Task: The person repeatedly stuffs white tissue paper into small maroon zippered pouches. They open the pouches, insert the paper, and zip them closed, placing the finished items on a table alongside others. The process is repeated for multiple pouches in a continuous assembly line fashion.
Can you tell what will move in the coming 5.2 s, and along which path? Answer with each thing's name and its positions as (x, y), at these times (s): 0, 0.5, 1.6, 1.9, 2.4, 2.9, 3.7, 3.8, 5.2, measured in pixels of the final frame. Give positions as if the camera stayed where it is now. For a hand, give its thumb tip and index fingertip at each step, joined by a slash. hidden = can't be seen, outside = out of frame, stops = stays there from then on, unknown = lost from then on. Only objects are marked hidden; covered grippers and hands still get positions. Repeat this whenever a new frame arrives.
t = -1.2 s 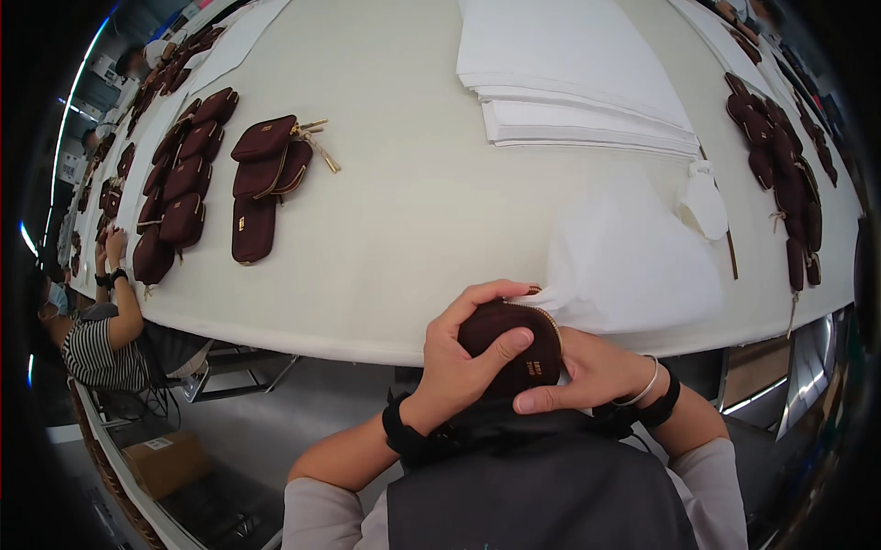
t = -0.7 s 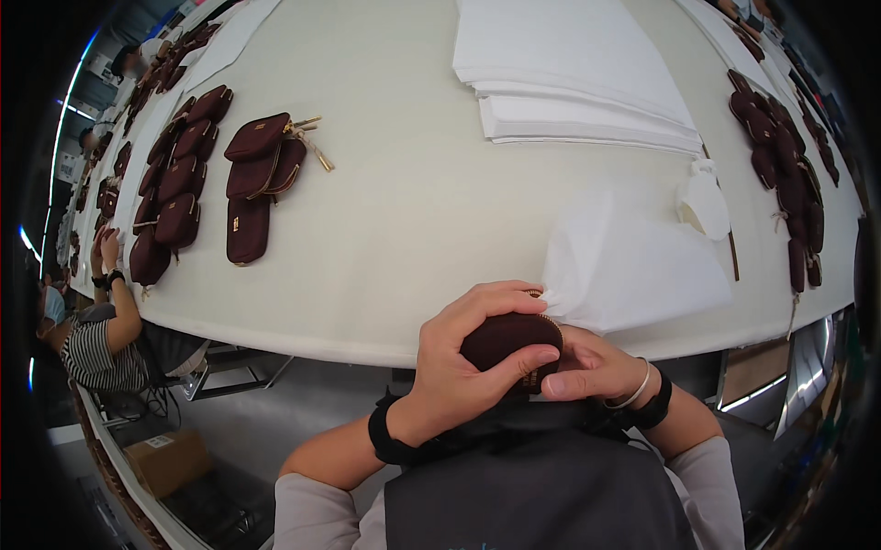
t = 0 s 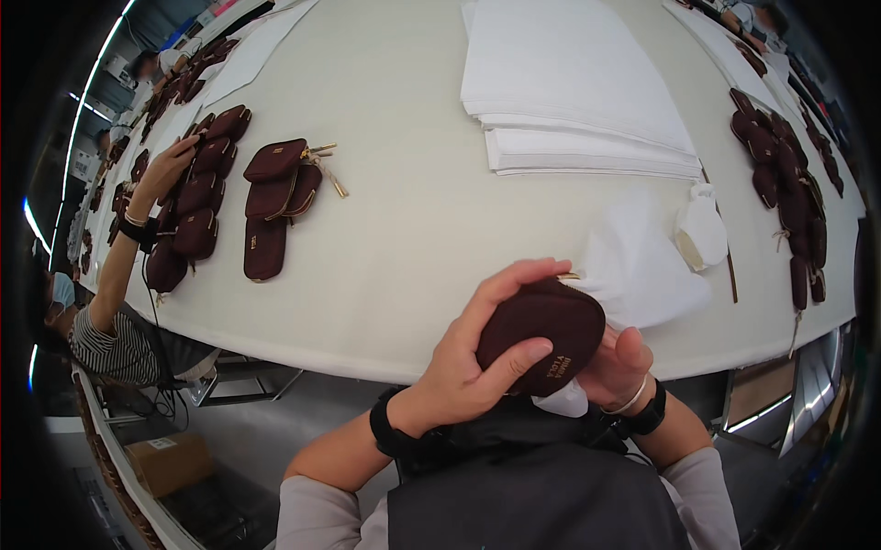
maroon zippered pouch: (544, 334) (536, 331) (541, 336) (494, 317) (522, 325) (523, 329) (550, 330) (554, 330) (536, 333)
white tissue paper sheet: (630, 272) (644, 259) (641, 272) (612, 302) (628, 308) (608, 290) (626, 267) (631, 265) (546, 424)
left hand: (547, 353)/(545, 267) (534, 331)/(521, 242) (546, 355)/(540, 284) (470, 305)/(498, 272) (515, 311)/(526, 281) (530, 328)/(534, 287) (564, 362)/(522, 229) (571, 361)/(552, 230) (576, 411)/(550, 318)
right hand: (625, 335)/(521, 307) (570, 390)/(538, 351) (503, 363)/(510, 309) (502, 376)/(481, 334) (487, 351)/(493, 290) (579, 390)/(516, 320) (606, 316)/(540, 276) (607, 308)/(539, 277) (606, 264)/(537, 246)

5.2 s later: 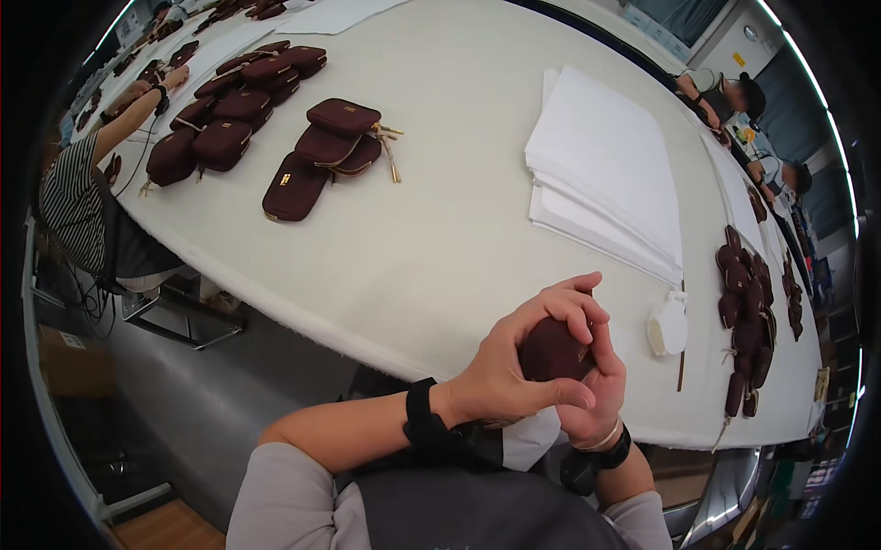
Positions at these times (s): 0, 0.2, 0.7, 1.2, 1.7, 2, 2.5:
maroon zippered pouch: (555, 352) (558, 358) (526, 353) (507, 348) (516, 390) (514, 399) (463, 394)
white tissue paper sheet: (530, 437) (527, 438) (645, 305) (608, 288) (576, 283) (537, 292) (517, 370)
left hand: (587, 414)/(585, 337) (584, 430)/(593, 338) (546, 378)/(537, 297) (525, 362)/(525, 341) (504, 388)/(509, 336) (498, 401)/(511, 354) (485, 412)/(492, 388)
right hand: (611, 318)/(568, 287) (622, 316)/(574, 287) (530, 362)/(514, 358) (525, 372)/(500, 359) (539, 382)/(536, 364) (537, 370)/(537, 333) (528, 414)/(512, 404)

